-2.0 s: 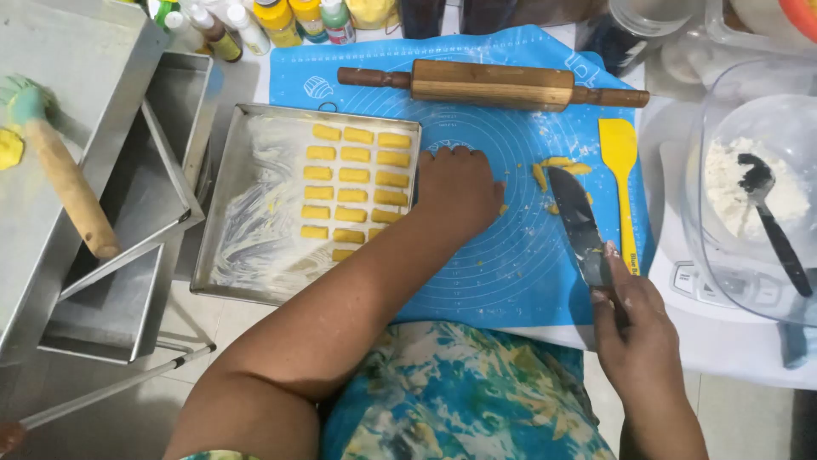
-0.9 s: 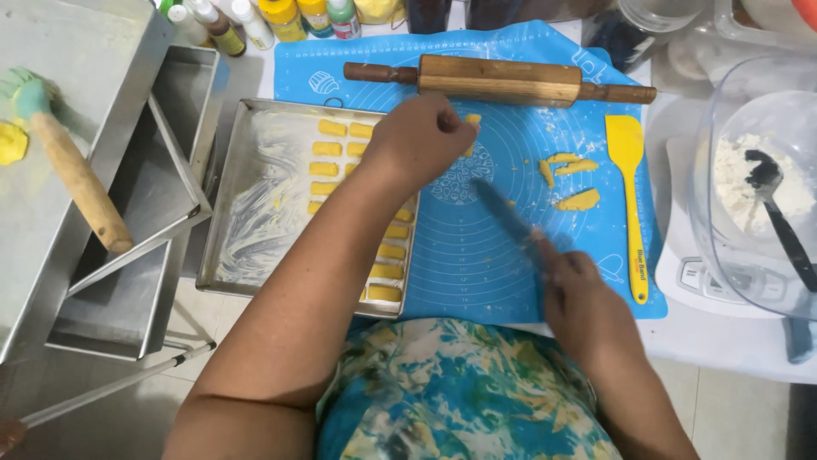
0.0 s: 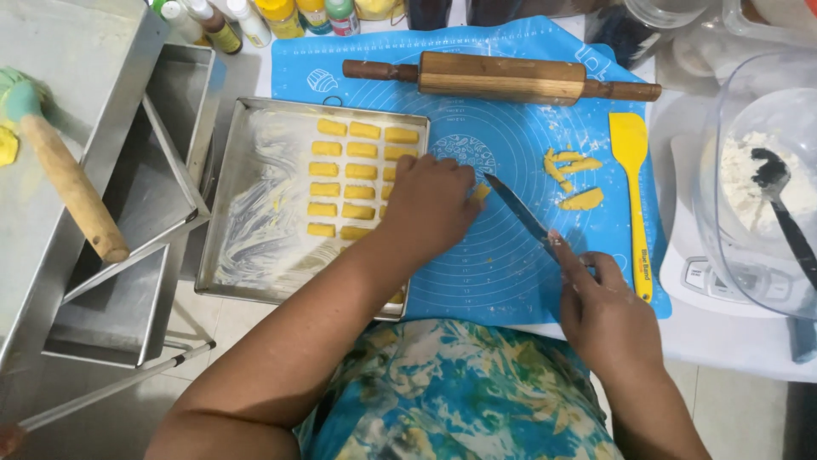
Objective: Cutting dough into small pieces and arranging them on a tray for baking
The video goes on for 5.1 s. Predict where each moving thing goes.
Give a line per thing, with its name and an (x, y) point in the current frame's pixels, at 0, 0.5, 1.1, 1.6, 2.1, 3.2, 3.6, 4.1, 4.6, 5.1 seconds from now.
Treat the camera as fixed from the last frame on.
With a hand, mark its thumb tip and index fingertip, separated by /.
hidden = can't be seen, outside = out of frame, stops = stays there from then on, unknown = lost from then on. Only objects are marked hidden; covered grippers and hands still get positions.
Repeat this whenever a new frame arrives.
knife with wooden handle: (539, 233) (537, 232) (533, 231) (554, 226) (542, 226) (550, 225) (570, 229) (577, 250) (613, 275) (601, 261)
small rectangular dough piece: (480, 193) hidden hidden (480, 196) (319, 228) (320, 252) stops
left hand: (475, 201)/(465, 190) (471, 204)/(469, 192) (473, 202)/(470, 187) (478, 199)/(469, 202) (362, 223)/(362, 207) (288, 239)/(296, 221) (503, 252)/(509, 224) (568, 196)/(561, 199) (571, 166)/(562, 182) (435, 177)/(480, 141)
right hand: (571, 285)/(554, 242) (574, 284)/(550, 242) (568, 276)/(543, 237) (569, 262)/(568, 215) (559, 258)/(556, 210) (560, 262)/(564, 212) (572, 260)/(606, 200) (583, 285)/(615, 217) (621, 307)/(649, 248) (606, 300)/(640, 239)

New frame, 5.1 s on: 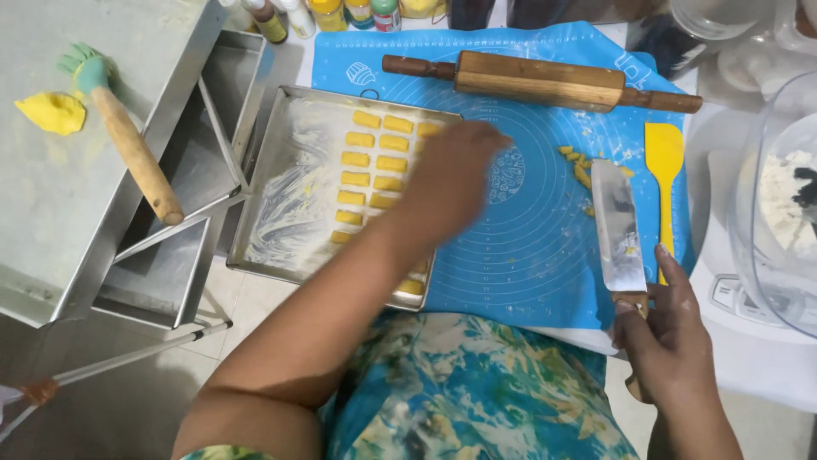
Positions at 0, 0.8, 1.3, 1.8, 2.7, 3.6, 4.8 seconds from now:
knife with wooden handle: (623, 268) (594, 265) stops
left hand: (462, 174)/(509, 141) (395, 174)/(408, 118) (401, 177)/(412, 119) (391, 131)/(391, 73) (403, 142)/(414, 88) (442, 154)/(461, 101) (411, 198)/(436, 142)
right hand: (625, 307)/(666, 249) (596, 300)/(630, 242) (595, 297)/(630, 240) (597, 296)/(629, 239) (597, 300)/(629, 241) stops

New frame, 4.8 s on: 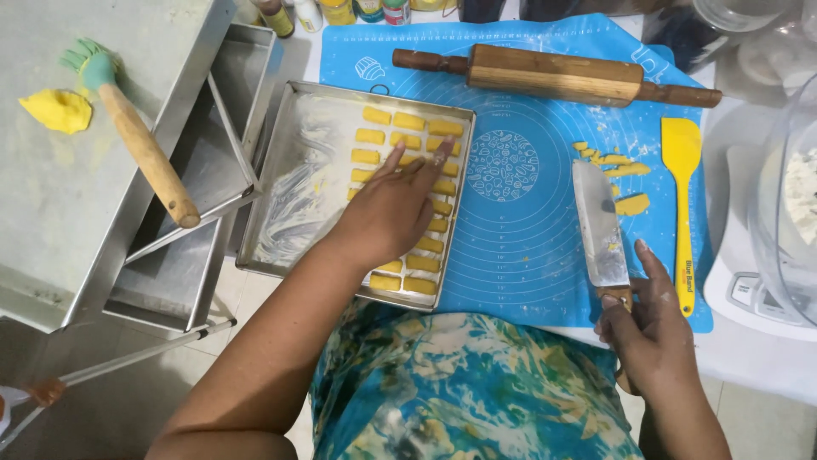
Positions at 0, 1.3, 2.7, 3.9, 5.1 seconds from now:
left hand: (426, 196)/(452, 139) (446, 168)/(468, 107) (441, 250)/(461, 194) (448, 220)/(465, 161) (404, 252)/(410, 195)

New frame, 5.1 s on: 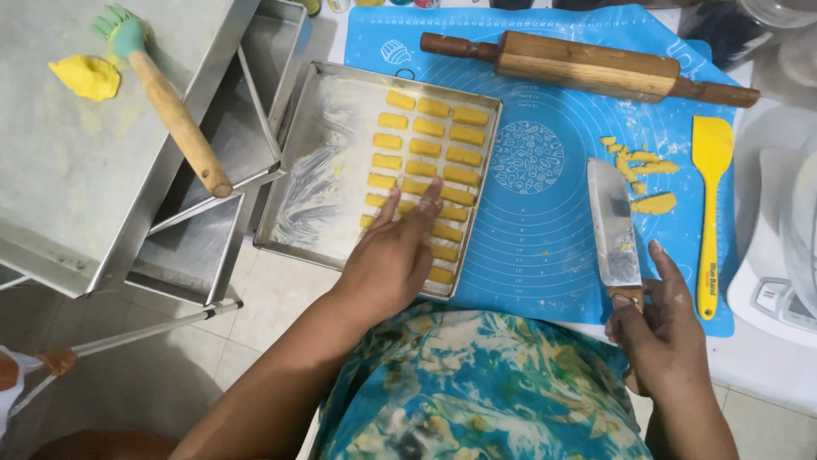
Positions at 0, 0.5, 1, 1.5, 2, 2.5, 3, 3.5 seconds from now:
knife with wooden handle: (619, 266) (623, 265) (554, 256) stops
bunch of yellow dough scraps: (640, 174) (640, 174) (640, 174) (641, 166) (610, 151) (622, 163) (634, 175) (642, 162)
left hand: (427, 240)/(437, 182) (453, 248)/(471, 193) (437, 225)/(445, 175) (392, 196)/(397, 158) (357, 186)/(350, 144) (329, 186)/(319, 151) (324, 188)/(314, 153) (329, 192)/(316, 159)
right hand: (622, 300)/(658, 243) (624, 301)/(662, 242) (558, 280)/(563, 240) (658, 188)/(657, 181) (606, 169)/(595, 138) (625, 186)/(599, 154) (640, 198)/(629, 152) (648, 164)/(642, 147)

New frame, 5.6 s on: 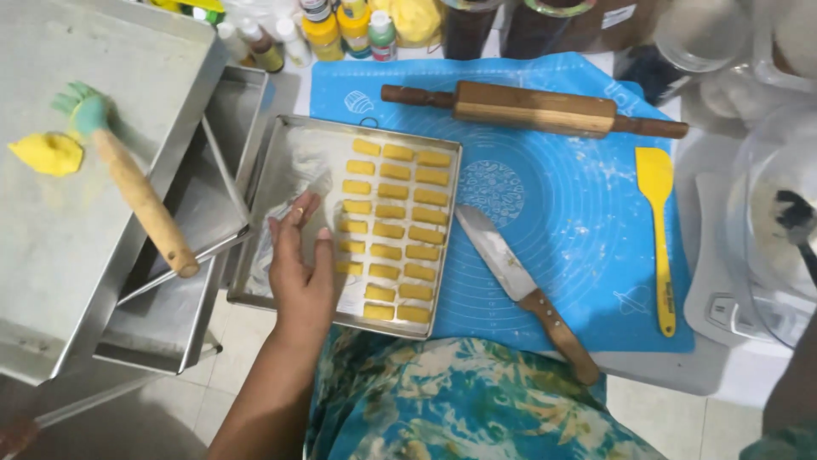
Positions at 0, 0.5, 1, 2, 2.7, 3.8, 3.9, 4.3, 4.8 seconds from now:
large lump of yellow dough: hidden hidden (727, 65) (567, 209) (598, 174) hidden hidden hidden hidden
left hand: (326, 235)/(308, 208) (325, 237)/(306, 209) (510, 167)/(532, 149) (536, 150)/(588, 174) (516, 103)/(507, 105) (522, 277)/(514, 224) (519, 276)/(509, 227) stops

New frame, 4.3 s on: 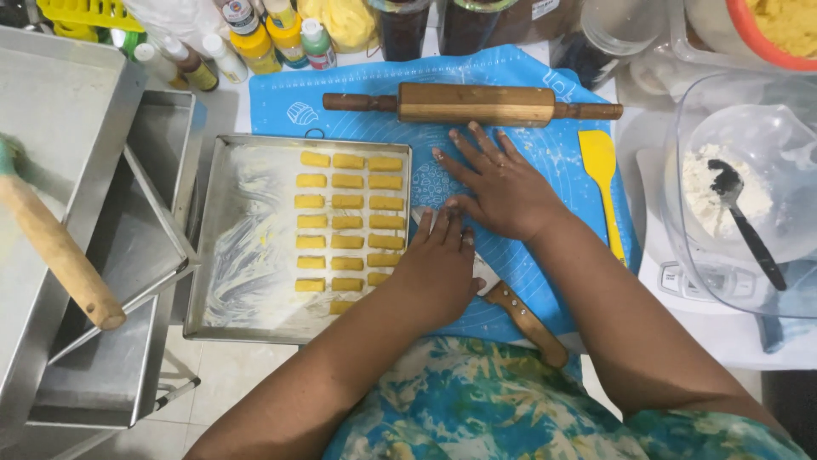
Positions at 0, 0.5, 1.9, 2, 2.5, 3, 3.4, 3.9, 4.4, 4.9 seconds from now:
right hand: (444, 201)/(437, 154) (449, 186)/(444, 150) (467, 150)/(459, 125) (461, 158)/(456, 129) (444, 163)/(445, 125) (482, 142)/(467, 114) (460, 170)/(461, 126) (450, 184)/(451, 139) (470, 140)/(458, 130) (469, 144)/(490, 142)

